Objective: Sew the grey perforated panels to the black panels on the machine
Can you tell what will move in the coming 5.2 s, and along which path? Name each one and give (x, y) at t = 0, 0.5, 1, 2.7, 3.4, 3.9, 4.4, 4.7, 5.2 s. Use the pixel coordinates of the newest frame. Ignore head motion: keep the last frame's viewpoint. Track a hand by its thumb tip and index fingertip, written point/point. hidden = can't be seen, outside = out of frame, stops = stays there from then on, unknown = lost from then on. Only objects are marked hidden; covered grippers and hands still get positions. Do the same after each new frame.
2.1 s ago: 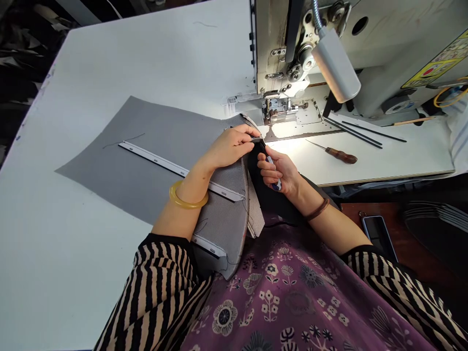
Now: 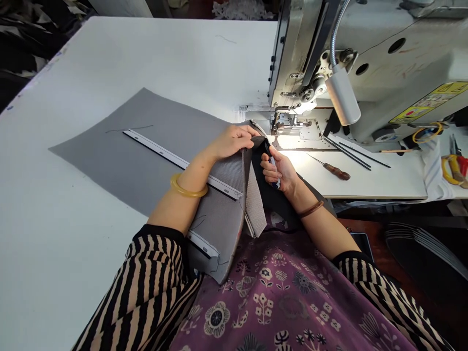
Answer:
large grey panel with white strips: (162, 163) (169, 161) hidden (163, 152) (160, 153) (167, 155) (179, 143) (177, 142) (174, 139)
blue-handled thread snips: (272, 162) (273, 163) (270, 159) (271, 155) (270, 153) (267, 134) (275, 140) (289, 146) (268, 158)
left hand: (253, 146)/(243, 151) (264, 148)/(263, 146) unknown
right hand: (269, 148)/(268, 158) (272, 148)/(271, 159) (269, 148)/(268, 155) (269, 143)/(267, 151) (267, 138)/(266, 151) (262, 143)/(264, 143) (266, 148)/(271, 148) (285, 127)/(274, 144) (265, 145)/(261, 151)

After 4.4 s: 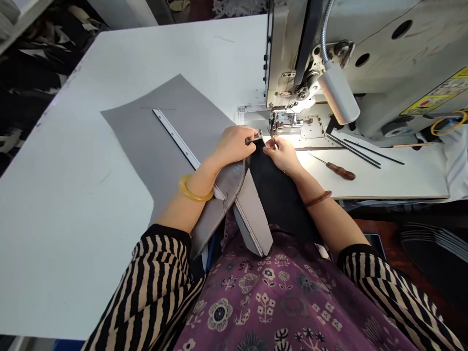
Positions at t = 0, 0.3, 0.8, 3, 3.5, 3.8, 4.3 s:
large grey panel with white strips: (177, 151) (175, 150) (172, 147) (168, 146) stops
blue-handled thread snips: (273, 141) (285, 148) (266, 160) (265, 153) stops
left hand: (250, 146)/(250, 148) (249, 145)/(253, 147) (248, 144)/(246, 147) (242, 136)/(233, 134) (242, 133)/(232, 132) (242, 134)/(233, 134) (230, 127)/(225, 127)
right hand: (264, 150)/(269, 149) (280, 129)/(270, 147) (263, 146)/(258, 154) (263, 137)/(258, 146) (259, 132)/(257, 145) (259, 131)/(257, 144) (263, 132)/(260, 145)

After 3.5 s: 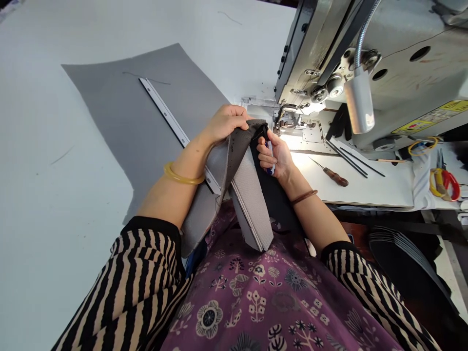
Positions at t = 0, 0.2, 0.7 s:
left hand: (249, 126)/(239, 124) (250, 128)/(240, 125) (239, 117)/(233, 117)

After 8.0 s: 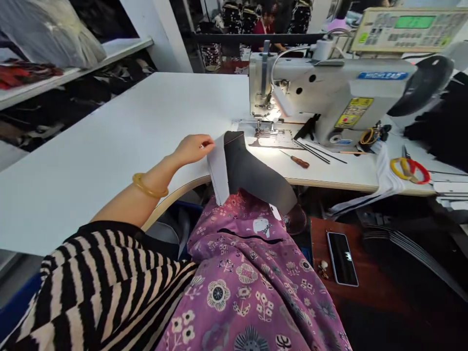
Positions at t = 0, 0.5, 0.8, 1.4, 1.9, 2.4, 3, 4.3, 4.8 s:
blue-handled thread snips: hidden hidden (244, 163) (274, 152) (285, 140) stops
curved black and grey panel: (247, 174) (246, 175) (239, 176) (233, 161) (230, 167) (235, 170) (237, 171) (213, 134) (191, 145)
long white strip with black edge: (275, 212) (275, 212) (275, 212) (275, 212) (275, 212) (275, 212) (275, 212) (252, 185) (254, 170)
left hand: (214, 147)/(214, 149) (232, 150)/(235, 150) (227, 153)/(233, 153) (230, 136)/(237, 133) (237, 136)/(235, 136) (238, 140)/(236, 137) (238, 141)/(237, 137) (211, 104)/(206, 101) (204, 167)/(212, 175)

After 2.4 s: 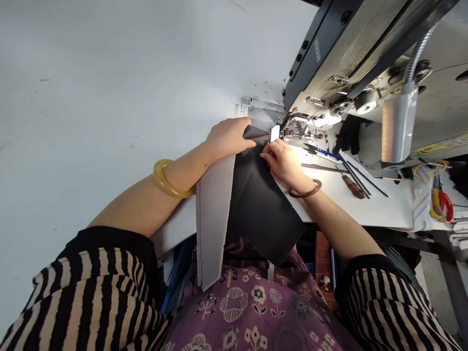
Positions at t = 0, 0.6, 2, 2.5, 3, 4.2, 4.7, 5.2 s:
curved black and grey panel: (249, 200) (249, 198) (208, 133) (177, 185) (186, 179) (191, 166) (192, 170) (192, 170)
long white strip with black edge: (275, 137) (275, 137) (270, 217) (274, 198) (275, 195) (271, 206) (273, 195) (264, 166)
left hand: (252, 145)/(246, 135) (251, 145)/(246, 133) (210, 70)/(192, 51) (210, 230)/(222, 229) (210, 237)/(216, 234) (214, 195)/(215, 174) (264, 264)/(248, 264) (290, 253)/(269, 256)
right hand: (263, 155)/(264, 157) (263, 136)/(265, 140) (273, 163)/(266, 162) (274, 164)/(267, 163) (282, 163)/(278, 163) (240, 123)/(241, 125) (340, 232)/(343, 231) (273, 228)/(284, 233)

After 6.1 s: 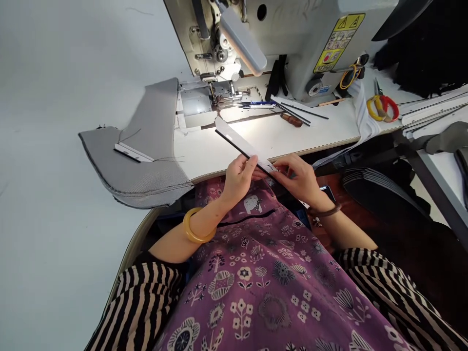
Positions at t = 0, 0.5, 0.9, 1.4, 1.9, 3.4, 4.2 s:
long white strip with black edge: (252, 154) (248, 158) (248, 154) (245, 154) (242, 151) (203, 135) (194, 133)
left hand: (257, 155)/(256, 163) (256, 152)/(249, 162) (259, 153)/(252, 163) (253, 148)/(247, 157) (254, 149)/(248, 158) (235, 141)/(228, 147) (227, 139)/(220, 144)
right hand: (273, 171)/(273, 171) (298, 163)/(299, 168) (273, 167)/(274, 172) (306, 158)/(310, 167) (273, 170)/(273, 173) (285, 175)/(283, 175) (284, 170)/(285, 174)

